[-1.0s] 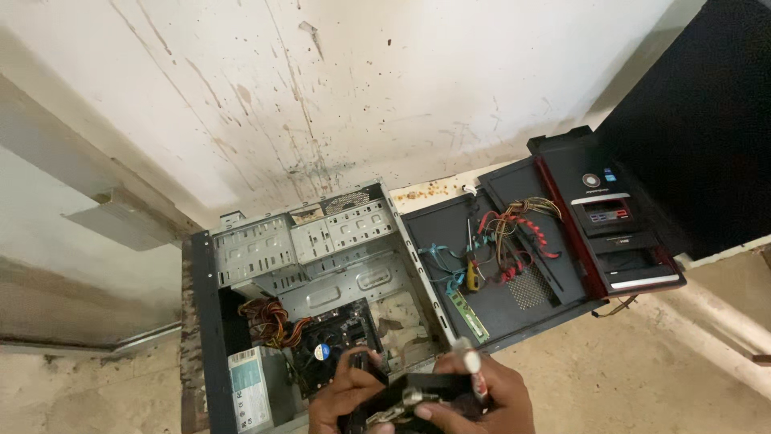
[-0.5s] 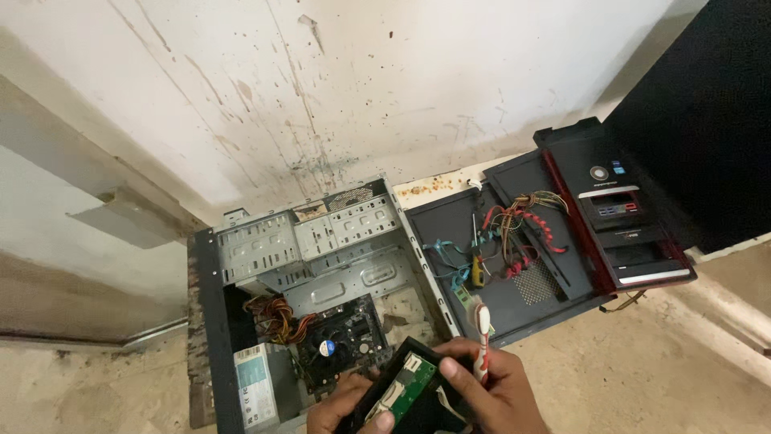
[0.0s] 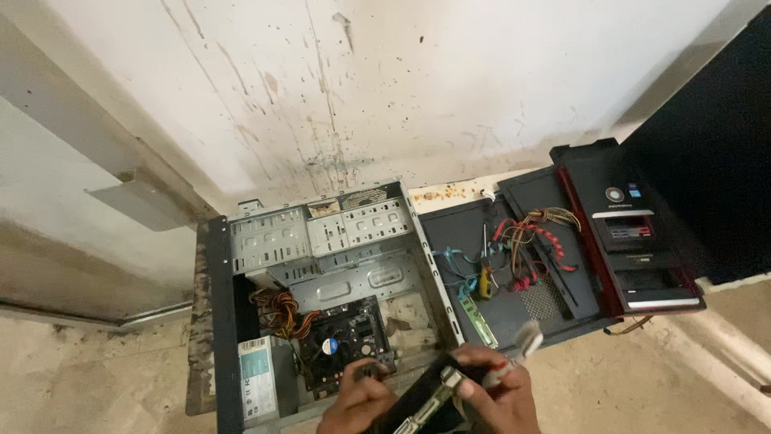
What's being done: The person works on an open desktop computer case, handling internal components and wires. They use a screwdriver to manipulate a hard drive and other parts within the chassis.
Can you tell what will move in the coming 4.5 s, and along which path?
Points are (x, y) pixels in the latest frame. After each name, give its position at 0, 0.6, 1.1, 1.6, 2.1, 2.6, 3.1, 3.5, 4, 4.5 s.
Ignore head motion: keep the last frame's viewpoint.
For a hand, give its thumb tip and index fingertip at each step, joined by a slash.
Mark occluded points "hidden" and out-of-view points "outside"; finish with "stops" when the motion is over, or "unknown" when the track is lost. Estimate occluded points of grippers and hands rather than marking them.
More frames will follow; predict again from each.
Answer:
black card reader with green circuit board: (428, 403) (435, 403) (427, 388) (426, 393) (424, 393) (421, 387) (412, 383) (410, 390) (408, 387) (404, 393)
red and white toothbrush: (506, 366) (515, 364) (493, 346) (478, 350) (471, 355) (478, 362) (474, 379) (440, 397) (450, 389) (437, 392)
black plastic faceplate: (367, 376) (359, 390) (365, 408) (370, 414) (369, 415) (354, 413) (353, 405) outside (363, 433) (355, 413)
left hand: (399, 396)/(394, 375) (429, 426)/(423, 403) (417, 411)/(408, 397) (434, 422)/(414, 392) (423, 420)/(412, 410) (404, 417)/(394, 429) (395, 398)/(389, 391) (387, 404)/(381, 386) (380, 393)/(382, 373) (390, 398)/(396, 389)
right hand: (463, 382)/(459, 365) (473, 376)/(468, 358) (457, 365)/(450, 354) (447, 366)/(435, 358) (444, 371)/(433, 367) (448, 375)/(440, 375) (442, 380)/(440, 353) (428, 401)/(417, 364) (430, 392)/(422, 361) (416, 400)/(413, 365)

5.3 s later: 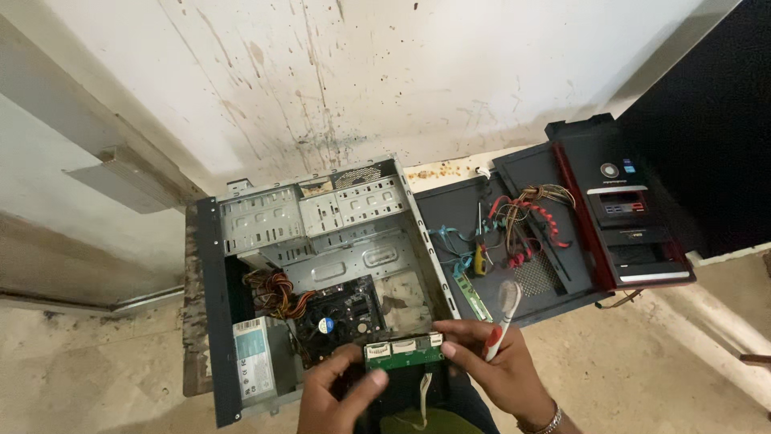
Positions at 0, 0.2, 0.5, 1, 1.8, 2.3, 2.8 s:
black card reader with green circuit board: (406, 363) (403, 363) (409, 363) (414, 378) (410, 355) (377, 330) (380, 330)
red and white toothbrush: (499, 330) (492, 338) (483, 340) (494, 349) (490, 318) (407, 344) (388, 347)
left hand: (384, 372)/(384, 361) (387, 372)/(382, 356) (393, 376)/(386, 361) (397, 390)/(391, 384) (396, 373)/(395, 353) (359, 349)/(349, 338) (357, 353)/(359, 349)
right hand: (444, 352)/(436, 331) (443, 353)/(435, 329) (429, 358)/(452, 373) (445, 370)/(432, 354) (435, 338)/(444, 344) (427, 357)/(428, 337) (419, 362)/(417, 360)

